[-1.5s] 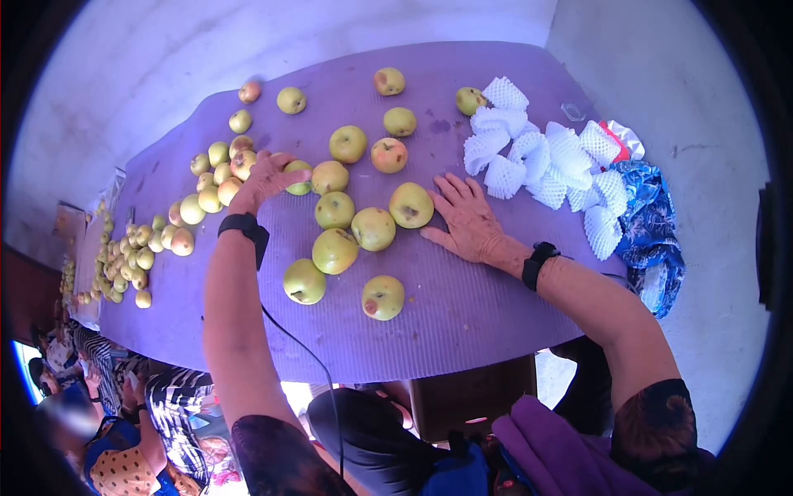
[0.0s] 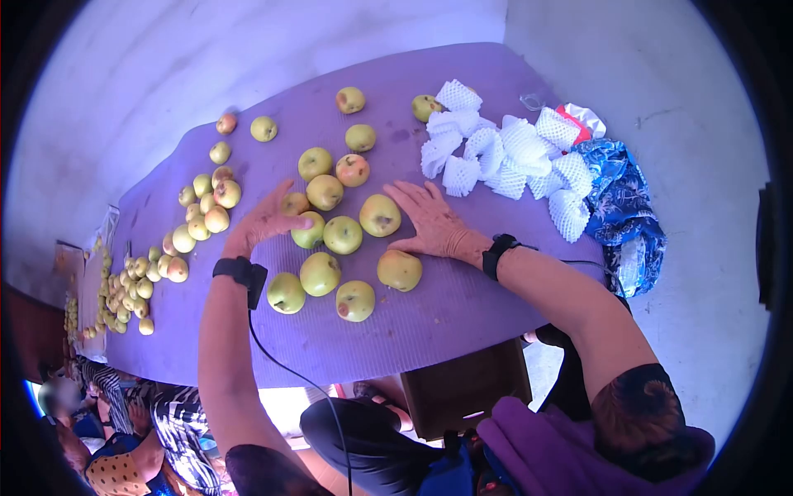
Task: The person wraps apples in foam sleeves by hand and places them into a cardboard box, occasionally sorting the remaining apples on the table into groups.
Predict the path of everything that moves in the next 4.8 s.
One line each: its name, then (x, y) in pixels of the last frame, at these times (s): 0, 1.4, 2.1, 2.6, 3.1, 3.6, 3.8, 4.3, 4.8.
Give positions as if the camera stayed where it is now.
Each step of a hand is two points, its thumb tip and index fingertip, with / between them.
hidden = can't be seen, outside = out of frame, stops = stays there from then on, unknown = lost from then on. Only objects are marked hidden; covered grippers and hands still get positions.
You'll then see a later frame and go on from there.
yellow apple: hidden (473, 92) (473, 92) (473, 92) (473, 92) (473, 92) (473, 92) (465, 94) (456, 97)
white foam sleeve: (458, 97) (458, 97) (458, 97) (458, 97) (465, 107) (494, 123) (470, 114) stops
left hand: (310, 221)/(292, 182) (318, 236)/(302, 194) (452, 133)/(436, 67) (489, 142)/(479, 85) (490, 127)/(465, 86) (505, 118)/(499, 101) (475, 107)/(473, 89) (465, 110)/(472, 87) (448, 116)/(464, 96)
right hand: (391, 247)/(391, 188) (388, 241)/(391, 190) (387, 244)/(393, 192) (388, 245)/(395, 193) (398, 240)/(395, 201) (407, 232)/(398, 214) (416, 227)/(398, 210) (412, 236)/(407, 198) (401, 237)/(392, 202)

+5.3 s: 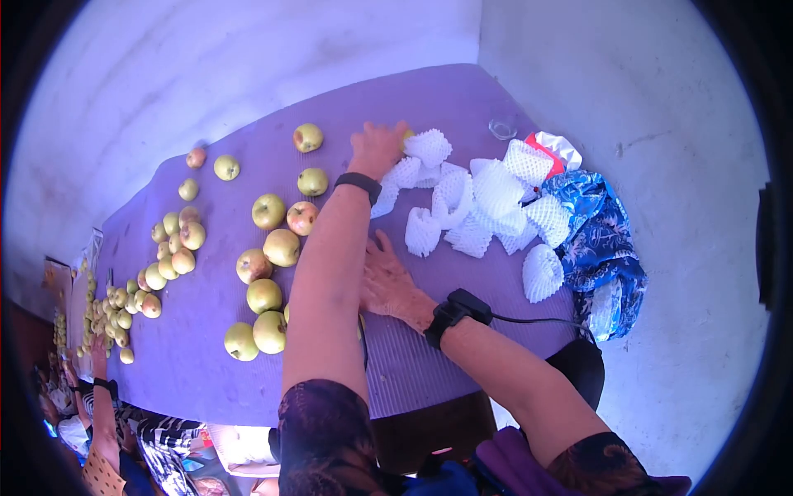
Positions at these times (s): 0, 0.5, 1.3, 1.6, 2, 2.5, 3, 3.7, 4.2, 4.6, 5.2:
green apple: (361, 161) (352, 182) (344, 190) (341, 192) stops
yellow apple: (406, 134) (384, 171) (366, 210) (374, 208) (370, 198) stops
white foam sleeves: (394, 184) (368, 212) (349, 240) (350, 240) (355, 248) (419, 147) (452, 151) stops
left hand: (395, 150)/(403, 131) (375, 184)/(380, 154) (352, 223)/(361, 197) (370, 220)/(373, 189) (349, 253)/(352, 228) (406, 174)/(413, 141) (259, 233)/(231, 189) (204, 260)/(166, 238) (203, 235)/(177, 223) stops
right hand: (349, 290)/(342, 251) (336, 296)/(342, 251) (340, 296)/(347, 254) (341, 297)/(349, 256) (337, 293)/(335, 243) (339, 291)/(341, 253) (340, 293)/(342, 249) (340, 293)/(342, 249) (358, 285)/(346, 244) (370, 272)/(358, 235) (370, 272)/(359, 234)

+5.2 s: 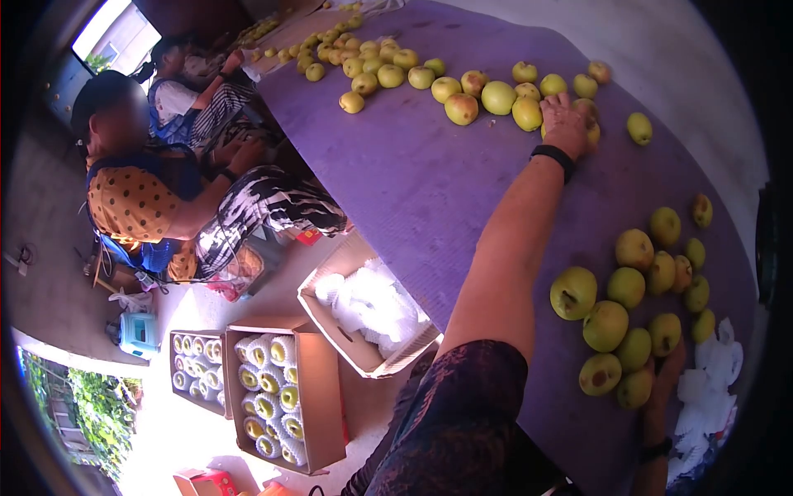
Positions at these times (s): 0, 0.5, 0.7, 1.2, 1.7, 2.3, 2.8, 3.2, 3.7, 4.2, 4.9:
yellow apple: (590, 134) (590, 135) (589, 136) (588, 135) (587, 140) (588, 148) (587, 155) (592, 186) (597, 226) (598, 251) (606, 263)
green apple: hidden hidden hidden hidden hidden hidden hidden hidden (581, 191) (578, 210) (597, 222)
left hand: (593, 151)/(575, 104) (591, 150)/(575, 109) (590, 152)/(579, 112) (589, 153)/(579, 111) (586, 160)/(579, 117) (587, 171)/(581, 129) (586, 182)/(580, 137) (583, 207)/(593, 163) (587, 256)/(595, 206) (596, 279)/(596, 230) (614, 274)/(610, 229)

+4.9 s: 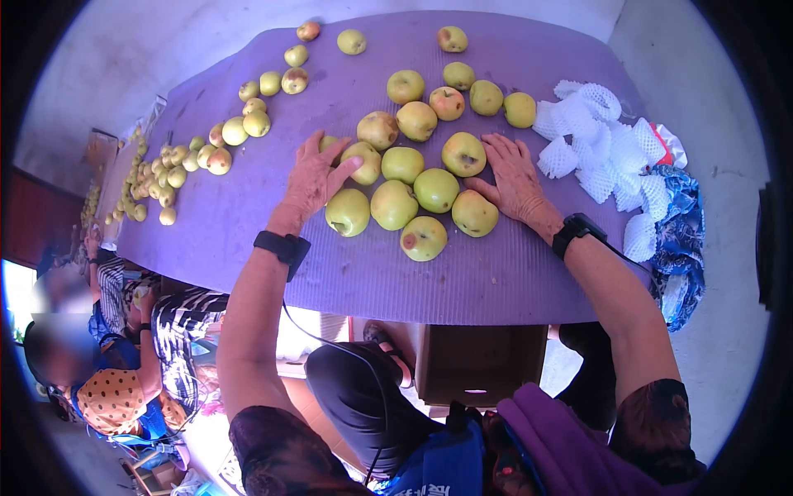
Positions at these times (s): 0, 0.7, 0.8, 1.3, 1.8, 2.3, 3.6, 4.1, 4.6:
yellow-green apple with dark spot: (256, 123) (256, 123) (256, 123) (256, 123) (256, 123) (263, 119) (256, 130) (269, 150) (389, 310)
large pale green apple: (235, 130) (235, 130) (235, 130) (235, 130) (233, 133) (231, 136) hidden hidden (361, 261)
left hand: (362, 166)/(343, 141) (342, 146)/(336, 136) (343, 151)/(341, 139) (293, 139)/(261, 123) (271, 134)/(248, 95) (274, 130)/(259, 102) (264, 142)/(247, 121) (276, 169)/(258, 145) (386, 335)/(379, 281)

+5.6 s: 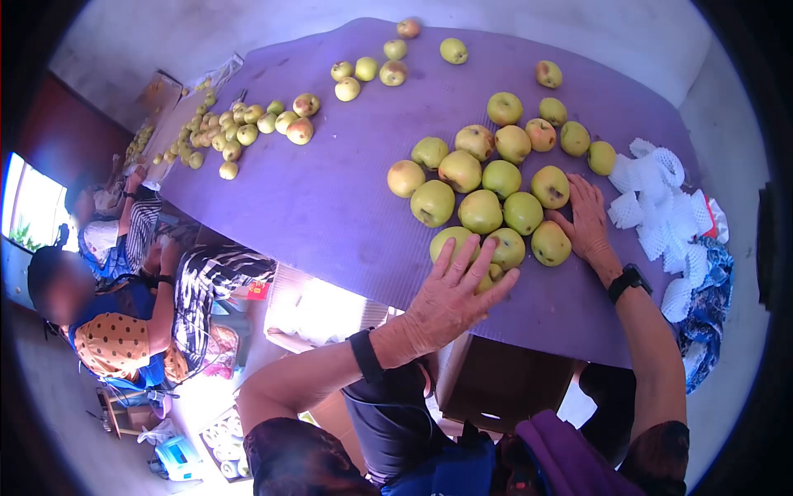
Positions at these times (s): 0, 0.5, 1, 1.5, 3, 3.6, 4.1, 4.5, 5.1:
red-yellow apple: (299, 130) (299, 130) (299, 130) (303, 133) (302, 136) (363, 218) (410, 259) stops
small yellow-green apple: (286, 123) (286, 123) hidden hidden hidden (338, 214) (404, 222) (398, 222) (394, 219)
left hand: (480, 320)/(515, 272) (433, 240)/(407, 179) (323, 126)/(280, 105) (313, 113)/(278, 100) (313, 147)/(294, 131) (370, 239)/(362, 208) (399, 289)/(413, 225) (398, 290)/(395, 213) (399, 297)/(393, 216)

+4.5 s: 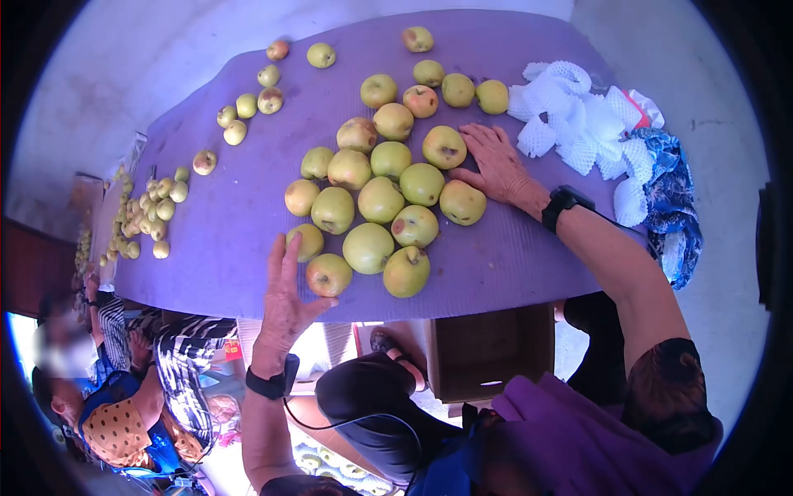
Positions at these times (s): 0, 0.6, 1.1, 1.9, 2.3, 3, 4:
left hand: (332, 305)/(295, 235) (335, 311)/(294, 239) (287, 281)/(253, 243) (251, 222)/(236, 199) (291, 272)/(292, 212) (238, 275)/(234, 259) (231, 274)/(238, 261)
right hand: (455, 175)/(462, 132) (455, 174)/(460, 132) (456, 174)/(462, 133) (454, 173)/(462, 133) (454, 173)/(462, 132) (469, 184)/(468, 134) (489, 239)/(490, 186)

